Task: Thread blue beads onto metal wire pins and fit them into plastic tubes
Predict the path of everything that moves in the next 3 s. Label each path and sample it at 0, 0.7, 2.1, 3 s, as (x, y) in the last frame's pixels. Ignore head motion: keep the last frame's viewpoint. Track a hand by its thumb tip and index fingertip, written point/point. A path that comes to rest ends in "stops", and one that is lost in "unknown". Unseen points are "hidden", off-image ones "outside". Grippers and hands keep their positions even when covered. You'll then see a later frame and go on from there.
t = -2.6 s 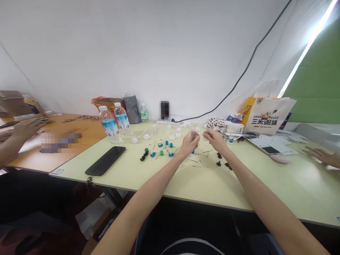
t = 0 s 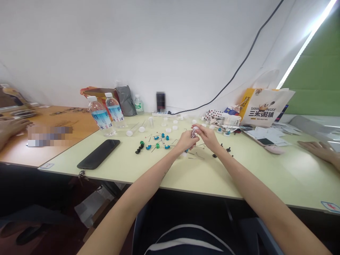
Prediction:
clear plastic tube with blue bead pin: (190, 142) (189, 140) (194, 128) (220, 129)
left hand: (196, 140)/(196, 141) (198, 139)/(195, 140) (184, 118)/(188, 121) (187, 124)/(186, 126)
right hand: (197, 129)/(192, 126) (197, 130)/(192, 123) (194, 135)/(194, 123) (218, 133)/(221, 132)

